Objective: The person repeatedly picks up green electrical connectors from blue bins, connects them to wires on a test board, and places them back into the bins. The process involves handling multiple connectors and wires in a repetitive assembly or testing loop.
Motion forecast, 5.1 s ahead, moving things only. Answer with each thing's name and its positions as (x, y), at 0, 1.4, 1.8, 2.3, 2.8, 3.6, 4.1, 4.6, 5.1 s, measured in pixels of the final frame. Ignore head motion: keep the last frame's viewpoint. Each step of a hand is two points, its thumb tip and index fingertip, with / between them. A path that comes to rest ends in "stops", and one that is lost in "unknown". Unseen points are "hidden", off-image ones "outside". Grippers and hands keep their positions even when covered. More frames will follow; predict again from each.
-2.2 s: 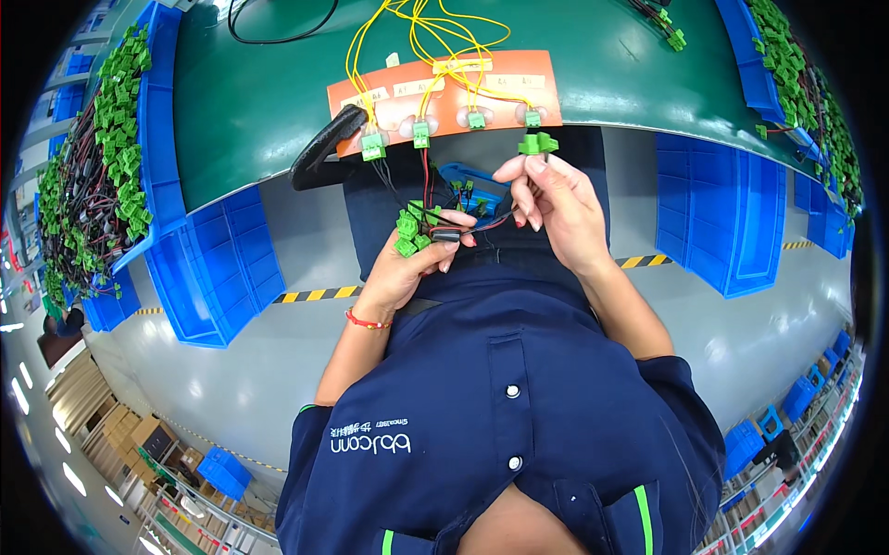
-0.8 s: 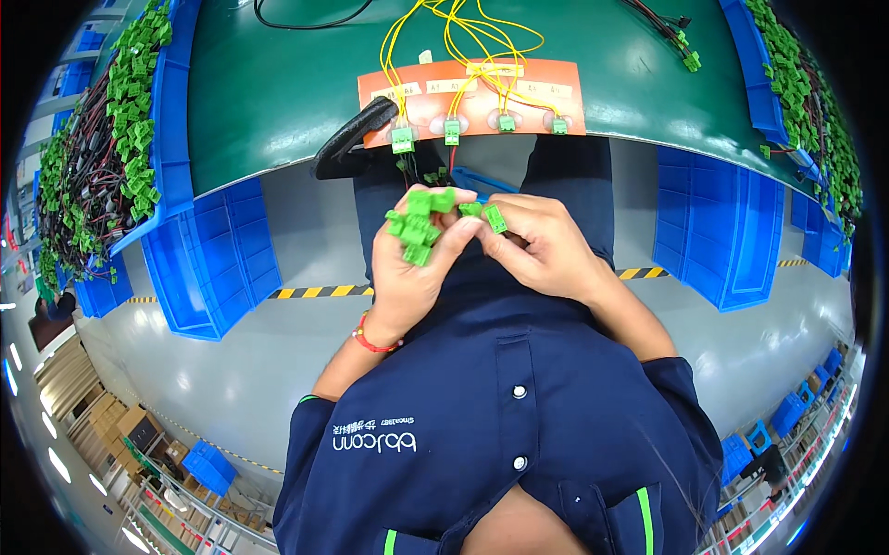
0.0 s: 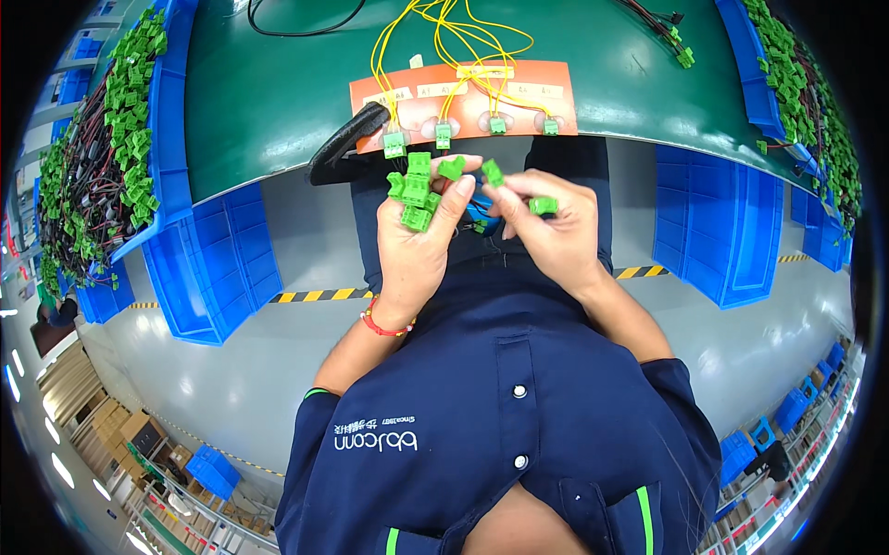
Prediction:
bunch of wire harnesses with green connectors: (418, 193) (395, 213) (412, 218) (412, 223) (401, 210) (423, 224) (377, 210) (365, 199) (404, 197)
red and black wire harness with green connectors: (483, 208) (453, 195) (466, 206) (471, 214) (469, 205) (478, 230) (473, 203) (469, 218) (505, 220)
left hand: (467, 183)/(473, 165) (430, 205)/(428, 180) (446, 214)/(451, 198) (445, 221)/(454, 204) (442, 208)/(444, 178) (453, 221)/(475, 222) (420, 204)/(420, 180) (387, 170)/(429, 154) (442, 187)/(466, 212)
right hand: (497, 194)/(489, 186) (494, 154)/(488, 170) (527, 159)/(509, 151) (548, 155)/(523, 182) (547, 160)/(528, 194) (508, 261)/(484, 235) (646, 179)/(614, 182) (658, 185)/(628, 185) (543, 206)/(509, 231)

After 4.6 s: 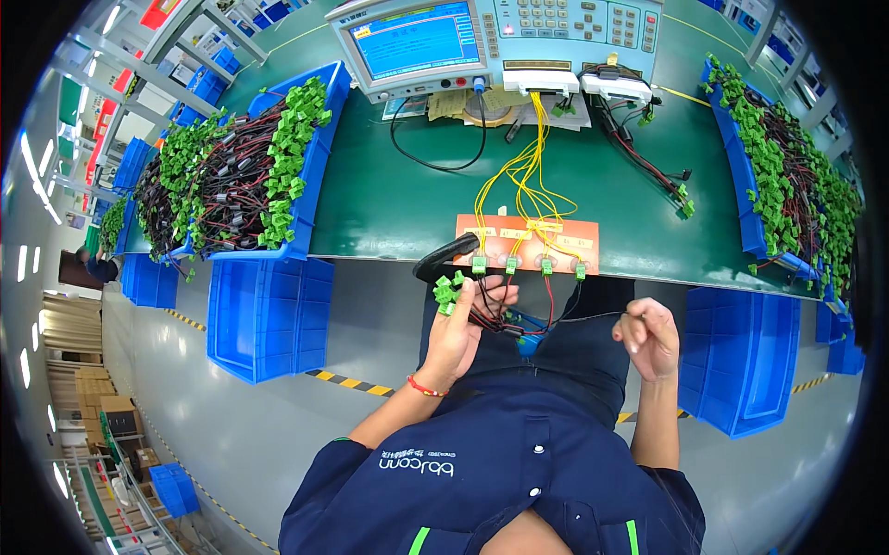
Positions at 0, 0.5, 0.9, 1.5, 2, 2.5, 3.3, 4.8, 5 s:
bunch of wire harnesses with green connectors: (450, 294) (478, 299) (369, 289) (230, 68) (267, 100) (301, 102) hidden hidden hidden
red and black wire harness with green connectors: (517, 325) (541, 330) (477, 355) hidden hidden hidden hidden hidden hidden
red and black wire harness with green connectors: hidden hidden hidden hidden hidden (807, 210) (829, 230) (557, 311) (543, 315)
left hand: (469, 280)/(497, 277) (503, 299)/(515, 320) (386, 284)/(412, 310) (243, 66)/(231, 55) (280, 94)/(277, 81) (310, 148)/(319, 135) (441, 516)/(494, 522) (519, 307)/(531, 303) (532, 317)/(541, 288)
right hand: (653, 308)/(631, 309) (569, 324)/(542, 339) (530, 376)/(503, 367) (538, 339)/(530, 331) (657, 306)/(647, 292) (803, 193)/(808, 183) (837, 222)/(836, 211) (548, 311)/(548, 294) (536, 314)/(535, 298)

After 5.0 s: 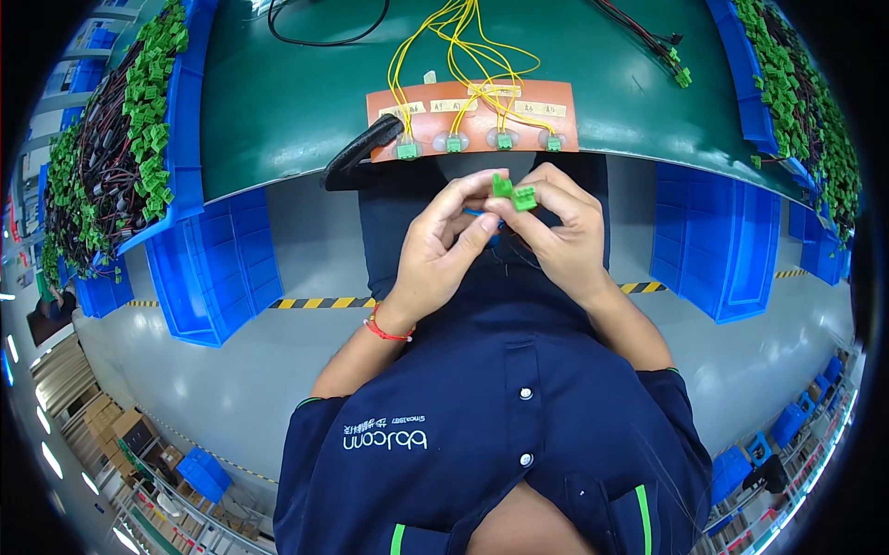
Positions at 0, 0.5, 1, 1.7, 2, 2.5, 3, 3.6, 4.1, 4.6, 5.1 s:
red and black wire harness with green connectors: (510, 211) (491, 214) (490, 210) (465, 215) (447, 210) (447, 178) (447, 191) (482, 210) (464, 234) (458, 249) (464, 237)
left hand: (496, 217)/(501, 174) (453, 170)/(483, 173) (436, 156)/(473, 165) (426, 180)/(447, 187) (415, 174)/(434, 181) (417, 161)/(423, 165) (463, 204)/(456, 186) (472, 209)/(483, 205) (472, 241)/(478, 229) (448, 242)/(453, 222) (477, 263)/(482, 232)
right hand: (501, 210)/(496, 189) (502, 227)/(491, 205) (516, 234)/(496, 212) (486, 227)/(488, 216) (467, 242)/(472, 218) (475, 222)/(474, 189) (468, 204)/(475, 193) (541, 208)/(521, 185) (524, 188)/(509, 181) (513, 166)/(496, 184) (519, 161)/(479, 176)

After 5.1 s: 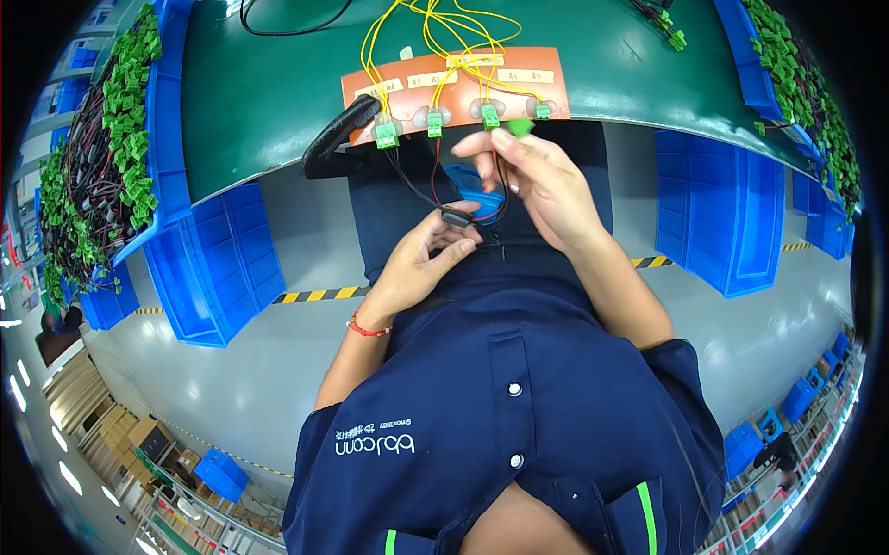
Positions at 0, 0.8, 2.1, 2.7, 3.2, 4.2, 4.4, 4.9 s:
red and black wire harness with green connectors: (456, 216) (459, 197) (468, 201) (466, 194) (467, 196) (462, 198) (465, 212) (497, 277)
left hand: (472, 243)/(476, 211) (502, 249)/(506, 269) (512, 211)/(529, 219) (510, 206)/(523, 185) (461, 192)/(497, 206) (372, 152)/(432, 147) (377, 147)/(450, 149) (476, 263)/(475, 279)
right hand: (507, 132)/(466, 151) (542, 144)/(516, 179) (547, 164)/(524, 159) (545, 137)/(527, 135) (513, 239)/(497, 220) (577, 181)/(556, 184) (529, 175)/(498, 153) (558, 279)/(530, 258)

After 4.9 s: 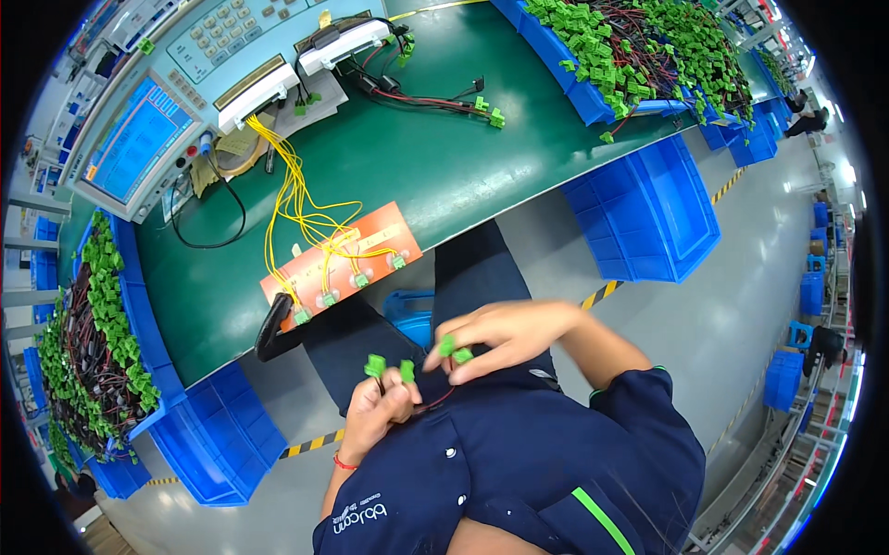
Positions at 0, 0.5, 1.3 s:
red and black wire harness with green connectors: (420, 391) (357, 369) (362, 361)
left hand: (401, 386)/(410, 397) (373, 352)/(406, 351) (379, 335)/(404, 334)
right hand: (460, 377)/(437, 369) (619, 14)/(611, 3) unknown

